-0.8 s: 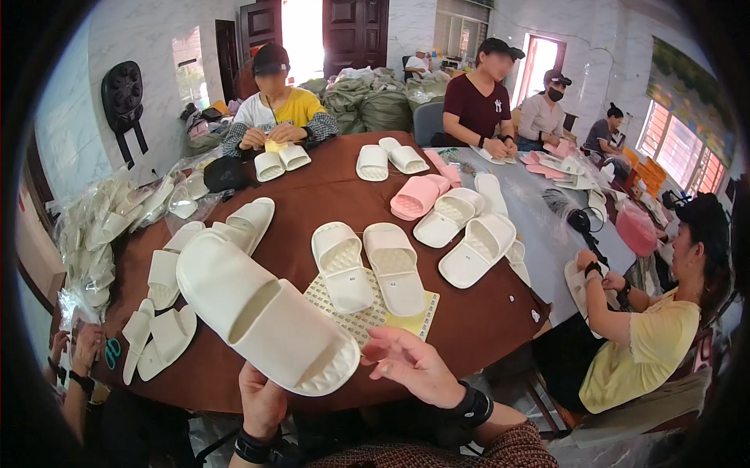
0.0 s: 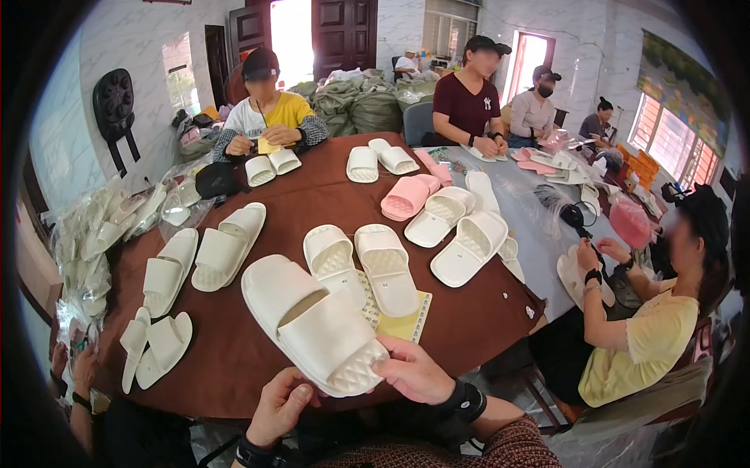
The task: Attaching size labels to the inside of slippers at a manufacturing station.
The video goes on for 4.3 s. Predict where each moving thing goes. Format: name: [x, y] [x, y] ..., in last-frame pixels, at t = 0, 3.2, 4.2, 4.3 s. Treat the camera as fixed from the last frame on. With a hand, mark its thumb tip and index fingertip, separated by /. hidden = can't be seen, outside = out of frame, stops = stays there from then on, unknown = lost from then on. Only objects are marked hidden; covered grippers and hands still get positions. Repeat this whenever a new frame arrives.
nested pair of white slippers: [314, 325] [427, 210] stops
right hand: [373, 362]/[352, 342] outside/[550, 461] [415, 313]/[396, 277] [410, 312]/[390, 278]

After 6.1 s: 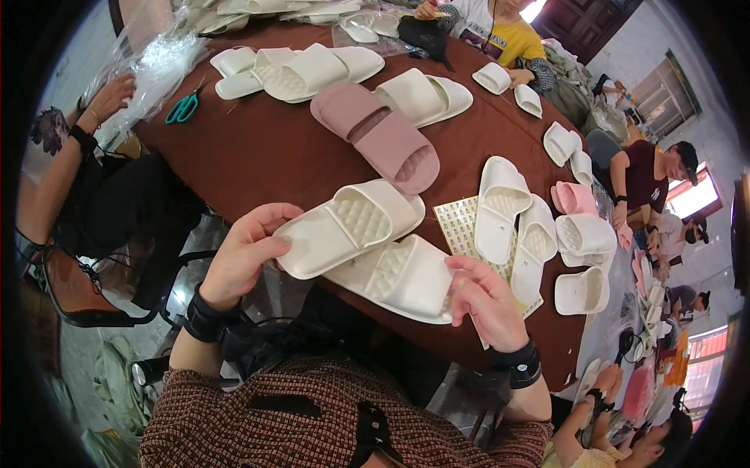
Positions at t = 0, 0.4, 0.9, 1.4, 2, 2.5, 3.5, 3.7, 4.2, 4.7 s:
white slide slipper: [348, 228] [346, 241] [330, 264] [360, 248] [379, 232] [386, 229] stops
white slide slipper: [396, 276] [426, 294] [412, 291] [428, 274] [443, 267] [452, 263] stops
left hand: [287, 244]/[301, 211] [278, 266]/[293, 242] [253, 295]/[271, 272] [295, 293]/[309, 267] [332, 288]/[340, 255] [337, 271]/[338, 245] [354, 270]/[357, 254] stops
right hand: [460, 280]/[447, 263] [478, 274]/[476, 249] [444, 243]/[439, 233] [450, 217]/[449, 204] [480, 221]/[478, 205] [518, 322]/[522, 309] [487, 337]/[492, 321] stops

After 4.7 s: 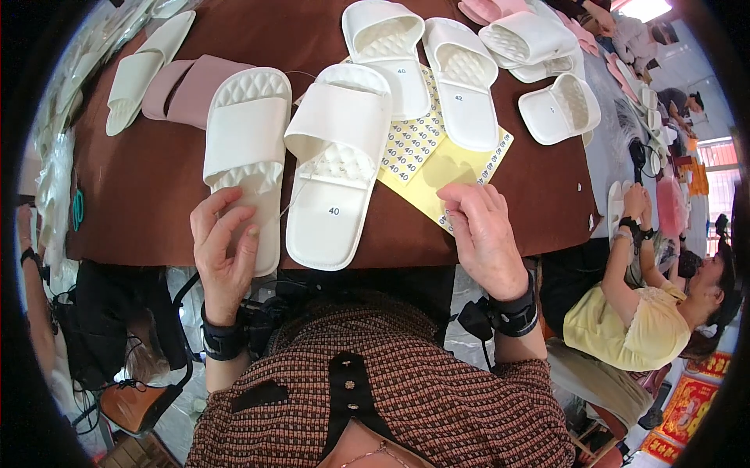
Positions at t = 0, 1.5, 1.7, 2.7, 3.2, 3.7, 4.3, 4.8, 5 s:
right hand: [456, 211]/[446, 194] [467, 222]/[461, 198] [459, 222]/[450, 197] [245, 229]/[219, 224] [242, 219]/[217, 216] [235, 211]/[216, 206] [264, 205]/[200, 198] [356, 86]/[320, 56] [374, 90]/[355, 61]

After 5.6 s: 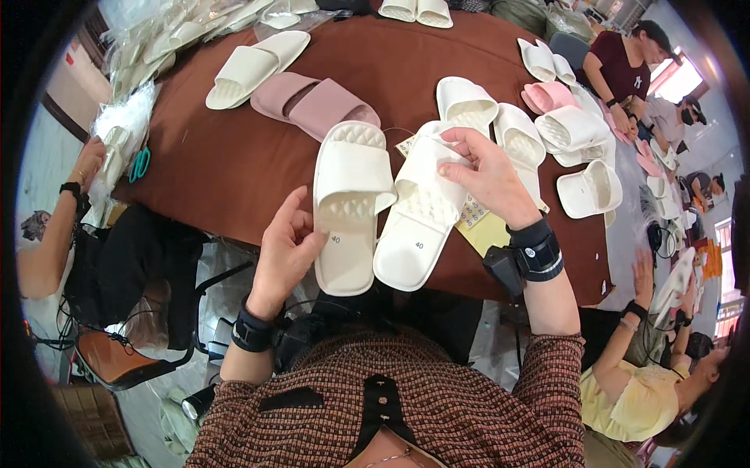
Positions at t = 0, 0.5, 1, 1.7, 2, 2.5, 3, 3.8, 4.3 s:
white slide slipper: [352, 206] [327, 196] [314, 177] [431, 180] hidden hidden hidden hidden hidden
white slide slipper: [423, 206] [433, 192] [446, 198] [526, 159] [657, 111] hidden hidden hidden hidden
dusty pink slide slipper: [329, 110] [329, 110] [329, 110] [329, 110] [329, 110] [329, 110] [361, 137] [435, 226] [423, 198]
dusty pink slide slipper: [280, 96] [280, 96] [280, 96] [280, 96] [280, 96] [280, 96] [280, 96] [280, 96] [317, 105]
left hand: [321, 229]/[310, 191] [308, 239]/[313, 210] [295, 226]/[302, 189] [386, 218]/[395, 185] [375, 216]/[380, 188] [290, 136]/[285, 117] [340, 143]/[348, 133] [371, 260]/[385, 247] [283, 125]/[289, 104]
right hand: [442, 169]/[444, 140] [459, 175]/[459, 142] [477, 181]/[477, 165] [593, 153]/[586, 145] [687, 165]/[683, 164] [604, 167]/[604, 153] [568, 202]/[564, 178] [485, 173]/[472, 147] [492, 220]/[483, 199]

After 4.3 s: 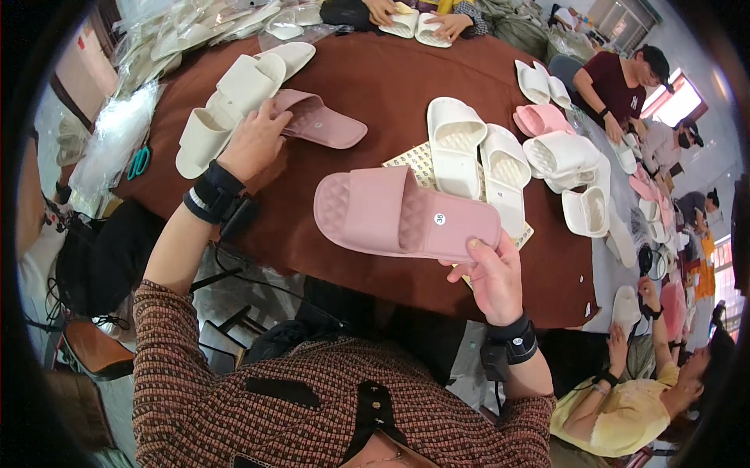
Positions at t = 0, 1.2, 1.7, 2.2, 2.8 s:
dusty pink slide slipper: [405, 215] [406, 195] [402, 191] [405, 201] [402, 206]
dusty pink slide slipper: [312, 119] [370, 245] [354, 236] [340, 217] [331, 210]
left hand: [279, 137]/[285, 116] [344, 234]/[364, 189] [337, 240]/[343, 187] [322, 210]/[339, 172] [322, 257]/[338, 219]
right hand: [473, 239]/[466, 219] [469, 250]/[470, 237] [410, 258]/[424, 208] [419, 270]/[424, 224] [415, 262]/[424, 223]

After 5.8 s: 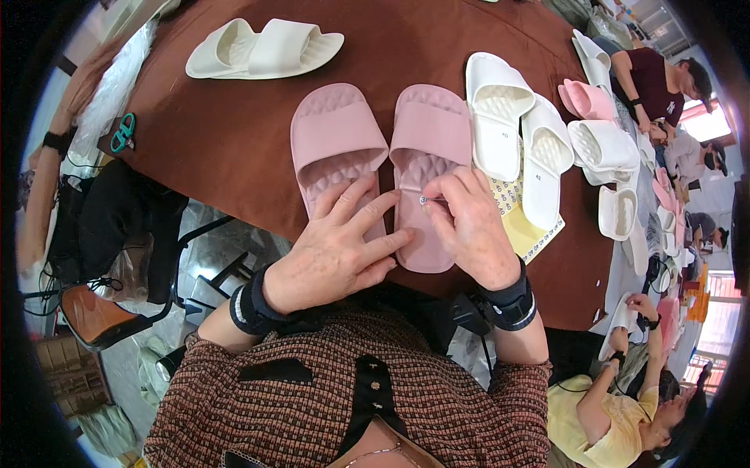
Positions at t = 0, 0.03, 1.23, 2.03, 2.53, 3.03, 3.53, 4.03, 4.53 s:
left hand: [378, 263]/[411, 233] [378, 263]/[412, 233] [379, 263]/[411, 234] [335, 229]/[343, 215] [384, 263]/[402, 236] [380, 269]/[403, 238] [381, 263]/[406, 236] [380, 259]/[403, 240] [379, 257]/[404, 238]

